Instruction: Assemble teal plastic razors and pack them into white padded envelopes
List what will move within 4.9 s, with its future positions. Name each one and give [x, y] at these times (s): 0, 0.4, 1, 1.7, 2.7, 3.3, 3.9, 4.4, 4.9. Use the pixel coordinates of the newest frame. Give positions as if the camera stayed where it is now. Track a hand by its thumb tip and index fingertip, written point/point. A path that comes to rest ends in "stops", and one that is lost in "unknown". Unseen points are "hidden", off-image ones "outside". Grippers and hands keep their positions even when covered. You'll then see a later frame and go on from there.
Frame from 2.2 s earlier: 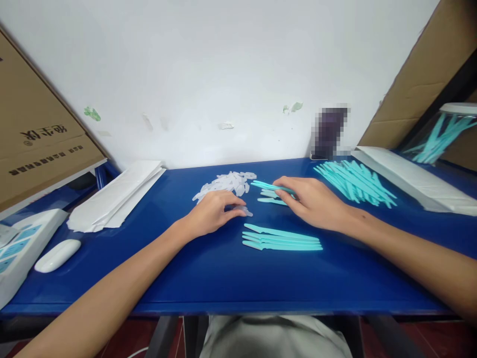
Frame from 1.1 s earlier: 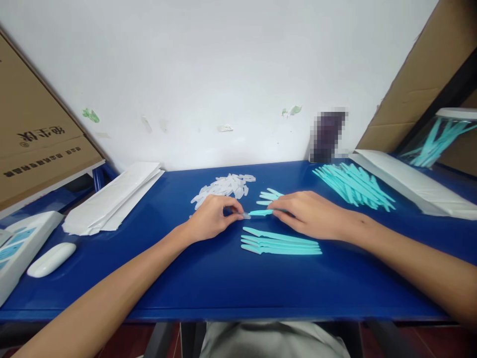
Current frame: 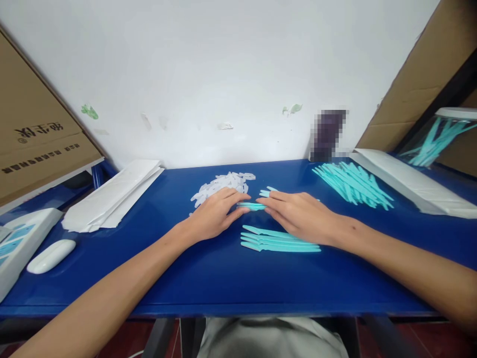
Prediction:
pair of teal razors: [258, 207] [257, 208] [284, 191] hidden hidden hidden hidden hidden hidden
pair of teal razors: [277, 236] [277, 236] [277, 236] [269, 232] [271, 225] [272, 224] [286, 215] [274, 199] [268, 211]
clear plastic razor caps: hidden hidden hidden [198, 217] [201, 219] [213, 224] [235, 209] [236, 216] [236, 214]
left hand: [248, 210]/[249, 203] [251, 212]/[244, 210] [210, 185]/[204, 196] [194, 220]/[193, 217] [200, 220]/[200, 215] [215, 231]/[213, 226] [234, 204]/[243, 199] [235, 215]/[239, 216] [232, 211]/[239, 212]
right hand: [268, 210]/[259, 206] [268, 211]/[260, 209] [288, 188]/[289, 192] [273, 237]/[277, 233] [280, 229]/[283, 229] [277, 230]/[278, 229] [289, 222]/[295, 226] [279, 208]/[288, 213] [276, 213]/[274, 215]

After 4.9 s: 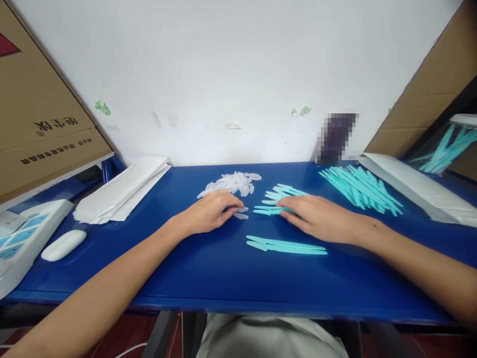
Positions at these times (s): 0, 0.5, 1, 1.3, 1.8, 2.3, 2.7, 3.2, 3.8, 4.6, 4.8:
pair of teal razors: [274, 211] [274, 212] [265, 212] [265, 212] [264, 214] [263, 214] [261, 208] [293, 194] hidden hidden hidden
pair of teal razors: [285, 247] [285, 247] [285, 247] [285, 247] [285, 247] [285, 247] [285, 247] [285, 247] [281, 246] [283, 224] [282, 226]
clear plastic razor caps: [241, 213] [241, 213] [247, 212] [247, 212] [249, 212] [254, 213] [252, 206] hidden hidden hidden hidden
left hand: [238, 210]/[244, 211] [238, 218]/[249, 210] [244, 215]/[247, 213] [245, 212]/[249, 213] [247, 216]/[253, 214] [252, 214]/[259, 213] [257, 211]/[247, 217] [209, 182]/[204, 190] [209, 208]/[210, 203] [213, 189]/[214, 188] [211, 186]/[217, 187]
right hand: [282, 213]/[280, 216] [282, 215]/[285, 218] [277, 215]/[270, 213] [277, 215]/[270, 213] [277, 217]/[270, 212] [273, 217]/[271, 215] [271, 212]/[265, 209] [296, 190]/[301, 194] [284, 254]/[282, 240] [294, 235]/[301, 233] [290, 229]/[296, 231]

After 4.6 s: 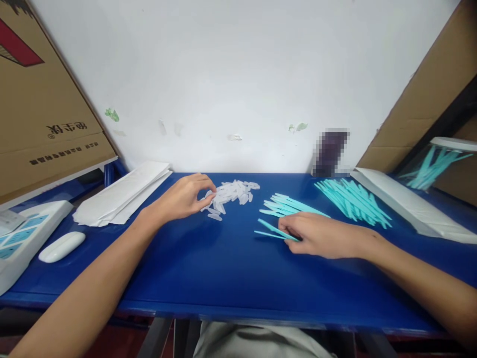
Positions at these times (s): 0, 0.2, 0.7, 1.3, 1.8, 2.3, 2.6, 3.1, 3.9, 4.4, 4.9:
pair of teal razors: [280, 233] [279, 234] [277, 232] [283, 234] [274, 227] [273, 216] [272, 219] [270, 214] [270, 224] [268, 227] [268, 223]
clear plastic razor caps: hidden hidden [215, 214] [214, 221] [232, 234] [239, 227] [238, 225] [239, 223] stops
left hand: [214, 196]/[215, 195] [213, 193]/[218, 194] [216, 215]/[219, 216] [217, 225]/[218, 222] [235, 242]/[236, 232] [239, 229]/[240, 228] [239, 228]/[240, 227] [238, 225]/[240, 223] [241, 228]/[242, 226] [242, 226]/[244, 225] [240, 223]/[242, 223]
right hand: [290, 244]/[297, 242] [287, 238]/[292, 240] [283, 236]/[285, 239] [289, 236]/[291, 239] [282, 226]/[277, 230] [282, 216]/[272, 216] [281, 217]/[271, 218] [282, 217]/[270, 215] [277, 230]/[266, 221] [276, 230]/[267, 225] [277, 230]/[270, 227]

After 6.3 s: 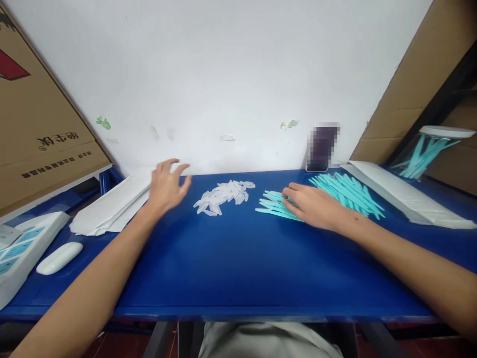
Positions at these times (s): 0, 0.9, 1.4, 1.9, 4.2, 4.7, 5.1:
bundle of capped teal razors: [282, 206] [286, 206] [279, 211] [275, 213] hidden hidden hidden
white padded envelope: [118, 201] [127, 180] [177, 156] [198, 190] outside [396, 188] [396, 188]
left hand: [191, 178]/[190, 167] [171, 176]/[149, 157] [203, 180]/[214, 169] [188, 175]/[208, 175] [378, 301]/[428, 335] [176, 168]/[175, 160] [171, 176]/[172, 172]
right hand: [283, 199]/[287, 202] [292, 215]/[293, 207] [286, 213]/[283, 209] [270, 217]/[281, 218] outside/[470, 91] [419, 166]/[404, 165] [346, 159]/[359, 166]

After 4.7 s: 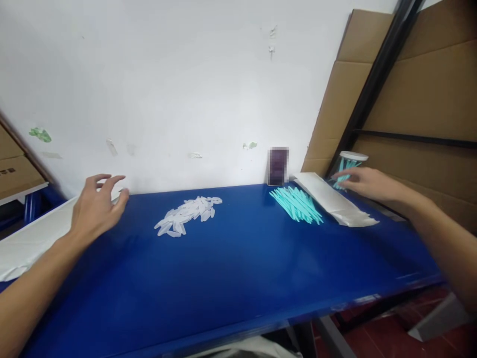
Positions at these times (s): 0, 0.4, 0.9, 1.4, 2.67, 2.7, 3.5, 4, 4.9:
handful of uncapped teal razors: hidden hidden [294, 200] hidden [233, 258] [233, 258] [220, 256] [226, 258] [226, 258]
left hand: [134, 188]/[134, 179] [128, 197]/[130, 192] [142, 201]/[143, 202] [142, 200]/[146, 202] [219, 261]/[230, 239] [220, 263]/[231, 240] [207, 274]/[215, 264] [211, 277]/[219, 267] [211, 285]/[218, 266]
right hand: [338, 182]/[331, 181] [293, 177]/[303, 182] [288, 202]/[301, 206] unknown

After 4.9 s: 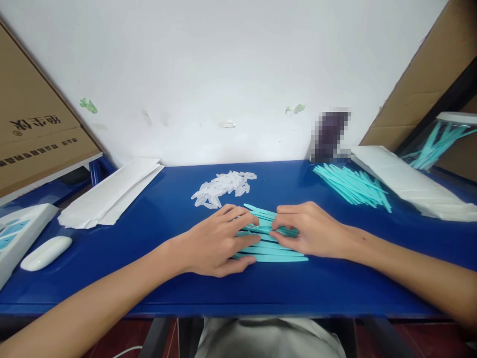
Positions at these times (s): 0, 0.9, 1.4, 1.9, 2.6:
left hand: [253, 261]/[258, 242] [253, 255]/[260, 234] [250, 242]/[259, 229] [248, 243]/[257, 225] [252, 255]/[263, 227]
right hand: [274, 230]/[277, 235] [273, 230]/[268, 235] [273, 223]/[273, 224] [270, 227]/[271, 229] [274, 218]/[274, 221]

